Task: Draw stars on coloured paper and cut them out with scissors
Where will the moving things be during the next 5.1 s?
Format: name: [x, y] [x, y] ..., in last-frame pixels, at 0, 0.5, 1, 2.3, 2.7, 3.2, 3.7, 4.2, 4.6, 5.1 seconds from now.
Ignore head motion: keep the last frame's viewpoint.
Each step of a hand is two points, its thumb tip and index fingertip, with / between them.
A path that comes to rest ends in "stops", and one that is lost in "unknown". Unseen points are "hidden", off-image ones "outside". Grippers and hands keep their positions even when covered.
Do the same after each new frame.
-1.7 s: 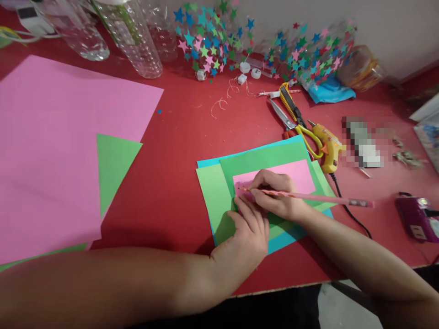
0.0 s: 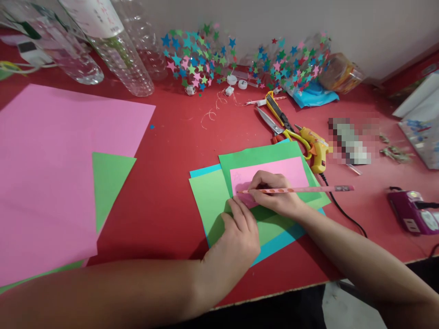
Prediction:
pink patterned pencil: [297, 190] [297, 190] [299, 192] [295, 197] [301, 198] [305, 197] [302, 203] [309, 178] [311, 191] [308, 207]
left hand: [243, 227]/[244, 205] [244, 226]/[244, 205] [244, 226]/[243, 205] [245, 227]/[244, 205] [244, 227]/[244, 205] [243, 226]/[244, 205] [244, 226]/[245, 204] [243, 222]/[244, 205] [236, 197]/[236, 176] [235, 200]/[237, 175]
right hand: [253, 192]/[255, 195] [250, 184]/[256, 189] [252, 185]/[258, 190] [248, 191]/[250, 193] [251, 189]/[256, 194] [253, 186]/[260, 191] [250, 196]/[253, 198] [263, 170]/[264, 178] [260, 183]/[263, 183] [257, 205]/[257, 206]

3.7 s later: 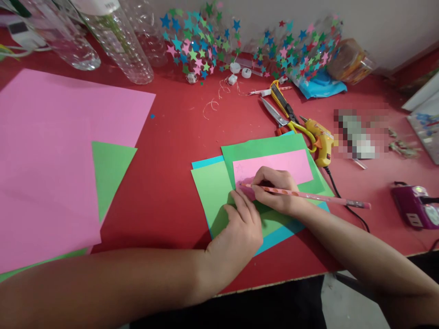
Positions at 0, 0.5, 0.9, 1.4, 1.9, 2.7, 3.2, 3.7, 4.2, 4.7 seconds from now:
pink patterned pencil: [306, 196] [315, 171] [316, 183] [312, 199] [311, 197] [311, 197] [321, 198] [323, 197] [310, 200] [309, 203]
left hand: [246, 218]/[248, 197] [245, 214]/[246, 197] [239, 189]/[239, 168] [238, 192]/[240, 167] stops
right hand: [253, 188]/[256, 190] [268, 161]/[268, 170] [264, 175]/[267, 175] [260, 197]/[260, 199] [259, 197]/[260, 203] [258, 190]/[262, 194] [263, 195]/[267, 199] [264, 197]/[268, 202] [257, 196]/[259, 201] [255, 196]/[259, 201]

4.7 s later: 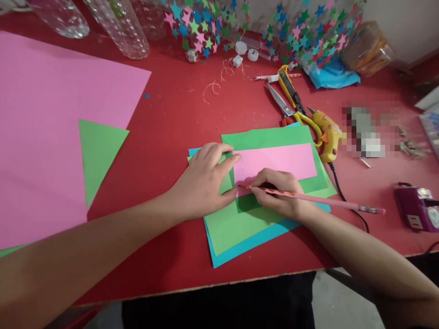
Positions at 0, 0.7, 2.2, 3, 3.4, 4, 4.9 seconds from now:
pink patterned pencil: [312, 198] [329, 199] [323, 183] [319, 181] [318, 179] [320, 181] [317, 179]
small pink paper strip: [275, 169] [275, 169] [273, 174] [271, 183] stops
left hand: [236, 184]/[241, 159] [235, 186]/[240, 158] [238, 182]/[238, 162] [236, 179]/[241, 170] [234, 175]/[242, 170] [231, 172]/[240, 167] [231, 171]/[241, 169]
right hand: [254, 188]/[258, 193] [265, 184]/[269, 190] [266, 165]/[268, 171] [262, 175]/[265, 179] [261, 175]/[266, 180] [263, 174]/[268, 177] [261, 167]/[267, 174]

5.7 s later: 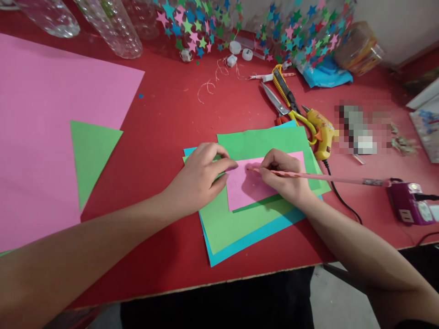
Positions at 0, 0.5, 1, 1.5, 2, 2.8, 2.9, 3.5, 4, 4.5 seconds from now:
pink patterned pencil: [318, 177] [323, 177] [315, 178] [306, 183] [312, 182] [322, 180] [321, 179] [320, 184] [314, 187] [314, 181]
right hand: [257, 168]/[268, 173] [263, 174]/[270, 176] [256, 171]/[265, 176] [252, 172]/[256, 176] [255, 171]/[261, 176] [261, 168]/[270, 173] [262, 168]/[270, 173] [259, 170]/[267, 176] [256, 176]/[263, 182] [255, 175]/[262, 178]

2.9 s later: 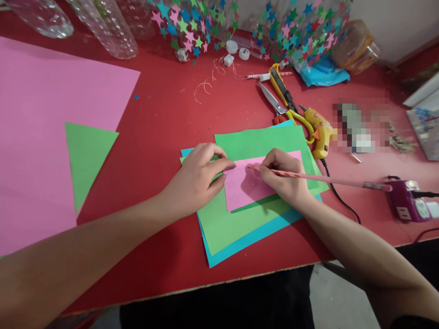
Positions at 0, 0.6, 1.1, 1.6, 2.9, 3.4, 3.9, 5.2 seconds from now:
pink patterned pencil: [319, 178] [317, 183] [312, 186] [312, 180] [309, 184] [307, 184] [305, 184] [317, 183]
left hand: [226, 171]/[235, 168] [226, 171]/[235, 168] [226, 171]/[235, 167] [228, 172]/[235, 168] [229, 181]/[235, 164] stops
right hand: [259, 168]/[268, 173] [257, 170]/[265, 176] [254, 176]/[261, 182] [253, 174]/[260, 178] [254, 183]/[256, 184] [252, 183]/[254, 186] [250, 184]/[254, 187] [257, 181]/[263, 183]

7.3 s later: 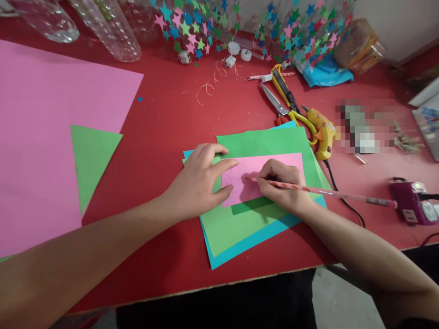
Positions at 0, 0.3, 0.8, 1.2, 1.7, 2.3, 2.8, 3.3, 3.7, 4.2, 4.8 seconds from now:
pink patterned pencil: [321, 192] [319, 194] [311, 198] [314, 185] [316, 191] [315, 193] [316, 193] [325, 192] [324, 191] [310, 196] [321, 198]
right hand: [257, 181]/[264, 184] [256, 182]/[262, 186] [252, 187]/[256, 192] [256, 177]/[259, 183] [257, 189]/[258, 192] [254, 187]/[257, 192] [254, 184]/[259, 188] [260, 189]/[265, 193] [258, 190]/[263, 194] [251, 190]/[253, 192] [258, 185]/[262, 191]

